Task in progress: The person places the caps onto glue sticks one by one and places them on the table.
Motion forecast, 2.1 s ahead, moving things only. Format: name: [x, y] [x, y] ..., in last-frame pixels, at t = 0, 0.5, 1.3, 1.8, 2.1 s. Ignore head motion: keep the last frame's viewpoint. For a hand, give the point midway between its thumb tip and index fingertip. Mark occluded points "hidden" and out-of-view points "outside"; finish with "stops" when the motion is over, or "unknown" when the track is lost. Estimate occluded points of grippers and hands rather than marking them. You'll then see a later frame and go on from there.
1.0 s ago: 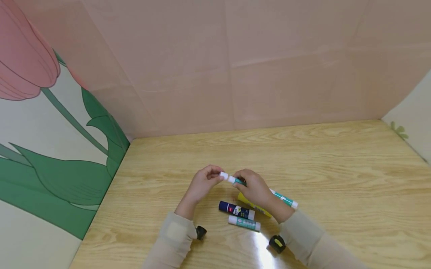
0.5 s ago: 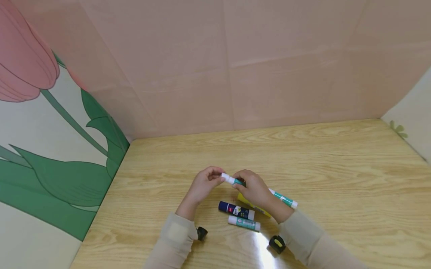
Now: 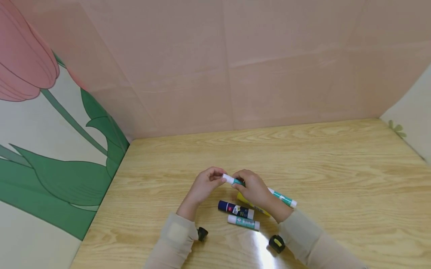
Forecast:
white glue stick cap: [226, 177] [228, 179] [231, 181] stops
left hand: [237, 176] [239, 177] [242, 180] stops

